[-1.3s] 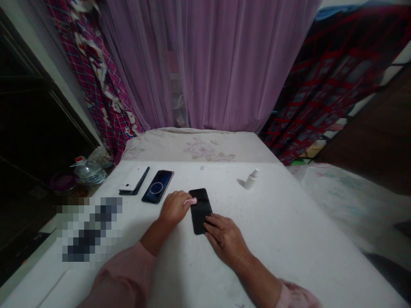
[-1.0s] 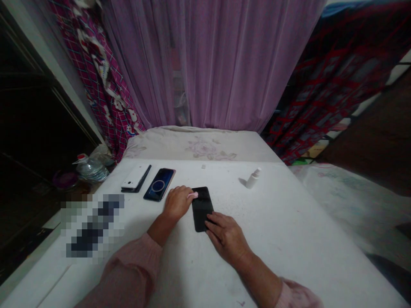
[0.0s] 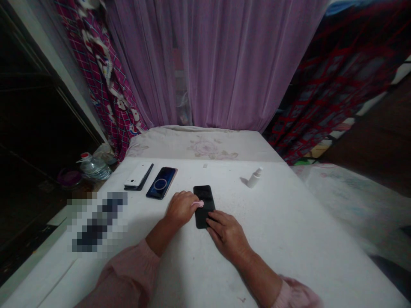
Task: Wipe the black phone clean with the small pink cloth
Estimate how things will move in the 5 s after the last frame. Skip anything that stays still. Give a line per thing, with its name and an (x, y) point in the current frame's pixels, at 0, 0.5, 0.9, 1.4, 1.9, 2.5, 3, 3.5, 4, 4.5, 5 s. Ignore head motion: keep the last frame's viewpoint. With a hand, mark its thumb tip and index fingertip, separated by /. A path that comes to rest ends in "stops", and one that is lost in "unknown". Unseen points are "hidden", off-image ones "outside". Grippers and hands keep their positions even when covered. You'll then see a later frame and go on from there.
small pink cloth: (199, 204) (207, 203) (212, 195) (212, 197) (212, 193) (213, 204) (217, 212) (221, 208) (221, 209) (221, 205) (222, 214)
left hand: (202, 202)/(199, 205) (210, 200)/(206, 204) (213, 194)/(211, 196) (215, 196)/(211, 198) (215, 193)/(211, 194) (214, 202)/(213, 204) (218, 210)/(217, 211) (222, 207)/(221, 208) (221, 208)/(220, 208) (221, 205)/(219, 206) (224, 214)/(221, 215)
right hand: (210, 227)/(205, 221) (210, 227)/(205, 221) (210, 227)/(205, 221) (211, 227)/(205, 222) (217, 224)/(215, 219) (225, 201)/(219, 200) (200, 191)/(198, 190) (222, 190)/(217, 184) (224, 197)/(217, 191) stops

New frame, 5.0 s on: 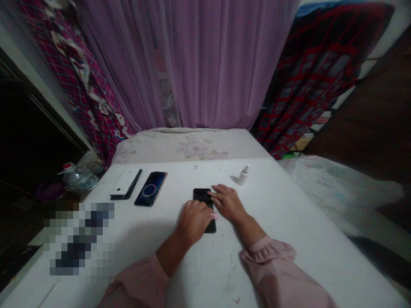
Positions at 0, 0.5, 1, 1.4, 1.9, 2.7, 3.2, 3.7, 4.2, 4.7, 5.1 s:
black phone: (204, 210) (203, 209) (203, 209) (203, 209) (202, 209) (203, 210) (203, 210) (205, 209) (204, 201) stops
small pink cloth: (213, 216) (211, 223) (209, 219) (204, 205) (203, 203) (195, 209) (196, 212) (196, 224) (197, 213) (202, 211) (205, 215)
left hand: (215, 215)/(213, 216) (212, 221)/(210, 224) (210, 219)/(208, 220) (205, 205)/(203, 207) (204, 203)/(202, 205) (195, 209)/(195, 210) (197, 212)/(196, 214) (197, 222)/(196, 224) (197, 212)/(197, 214) (204, 211)/(200, 213) (207, 214)/(205, 217)
right hand: (212, 198)/(207, 193) (212, 198)/(207, 193) (213, 198)/(207, 193) (213, 198)/(207, 193) (213, 198)/(207, 193) (213, 198)/(207, 193) (213, 198)/(207, 193) (210, 220)/(205, 200) (213, 202)/(206, 194) stops

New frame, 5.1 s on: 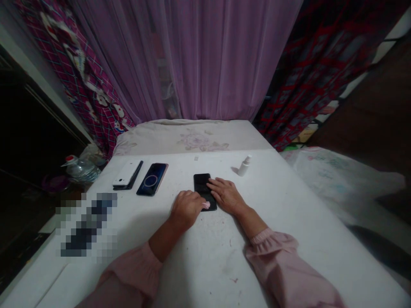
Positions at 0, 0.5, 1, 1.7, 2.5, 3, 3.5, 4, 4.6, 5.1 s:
black phone: (205, 191) (204, 190) (204, 190) (205, 191) (202, 193) (201, 193) (207, 194) (208, 193) (209, 193) (211, 200)
small pink cloth: (205, 204) (210, 204) (214, 207) (217, 206) (194, 209) (199, 210) (201, 211) (206, 204) (197, 178) (196, 190)
left hand: (208, 203)/(205, 206) (210, 204)/(207, 206) (216, 206)/(213, 208) (217, 203)/(214, 206) (193, 208)/(194, 211) (200, 208)/(199, 211) (199, 210)/(200, 212) (206, 203)/(203, 206) (197, 178)/(197, 177) (196, 191)/(198, 187)
right hand: (213, 192)/(206, 185) (212, 191)/(205, 185) (214, 191)/(205, 185) (214, 190)/(205, 186) (212, 192)/(205, 186) (212, 193)/(205, 188) (219, 193)/(213, 185) (217, 209)/(214, 197) (217, 210)/(214, 197) (211, 215)/(219, 194)

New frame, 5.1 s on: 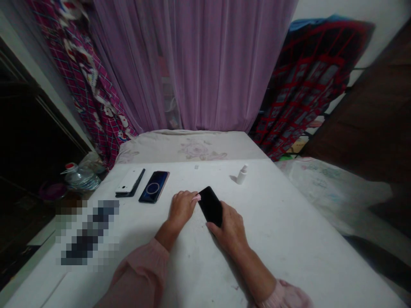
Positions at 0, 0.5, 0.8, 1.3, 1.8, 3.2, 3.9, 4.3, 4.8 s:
small pink cloth: (196, 198) (185, 196) (193, 195) (196, 192) (217, 197) (209, 194) (186, 189) (185, 193) (189, 190)
left hand: (196, 198)/(198, 195) (187, 193)/(187, 192) (193, 194)/(196, 192) (197, 193)/(200, 190) (216, 200)/(220, 196) (208, 197)/(210, 194) (191, 187)/(190, 187) (189, 190)/(190, 198) (190, 188)/(191, 194)
right hand: (212, 222)/(219, 201) (217, 210)/(212, 205) (215, 208)/(212, 204) (217, 207)/(212, 202) (219, 207)/(216, 206) (227, 209)/(220, 207) (227, 208)/(222, 208) (228, 206)/(224, 207) (225, 209)/(221, 200)

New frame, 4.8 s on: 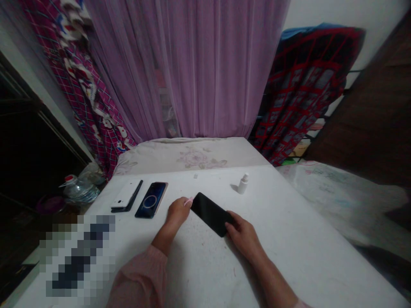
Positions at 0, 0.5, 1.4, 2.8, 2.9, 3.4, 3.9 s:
black phone: (212, 214) (209, 222) (205, 214) (205, 217) stops
small pink cloth: (188, 202) (189, 205) (191, 211) (197, 205) (194, 199) (194, 197) (202, 204)
left hand: (190, 200)/(191, 205) (190, 204)/(191, 206) (191, 210)/(191, 216) (197, 207)/(197, 207) (194, 200)/(194, 201) (195, 198)/(195, 199) (203, 204)/(202, 206)
right hand: (227, 222)/(223, 212) (213, 246)/(216, 220) (205, 230)/(212, 215) (215, 237)/(212, 219) (215, 236)/(212, 219) (216, 236)/(214, 222) (217, 236)/(215, 222)

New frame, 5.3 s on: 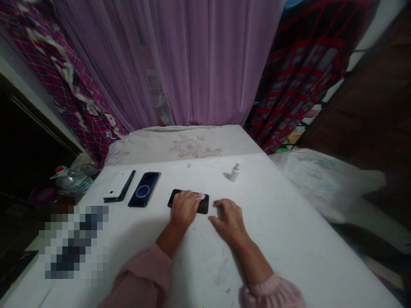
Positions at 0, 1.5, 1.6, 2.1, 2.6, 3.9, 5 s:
black phone: (189, 202) (188, 203) (188, 203) (188, 204) (189, 204) (188, 210) (187, 211)
small pink cloth: (201, 197) (203, 194) (204, 194) (203, 204) (181, 202) (178, 209) (201, 203)
left hand: (201, 198)/(203, 197) (203, 195)/(204, 196) (204, 193)/(205, 194) (201, 204)/(204, 204) (181, 204)/(184, 204) (177, 209)/(182, 209) (201, 203)/(204, 202)
right hand: (213, 217)/(214, 207) (204, 215)/(207, 198) (205, 215)/(208, 198) (204, 215)/(208, 198) (206, 215)/(208, 199) (211, 219)/(208, 206) (209, 219)/(207, 204)

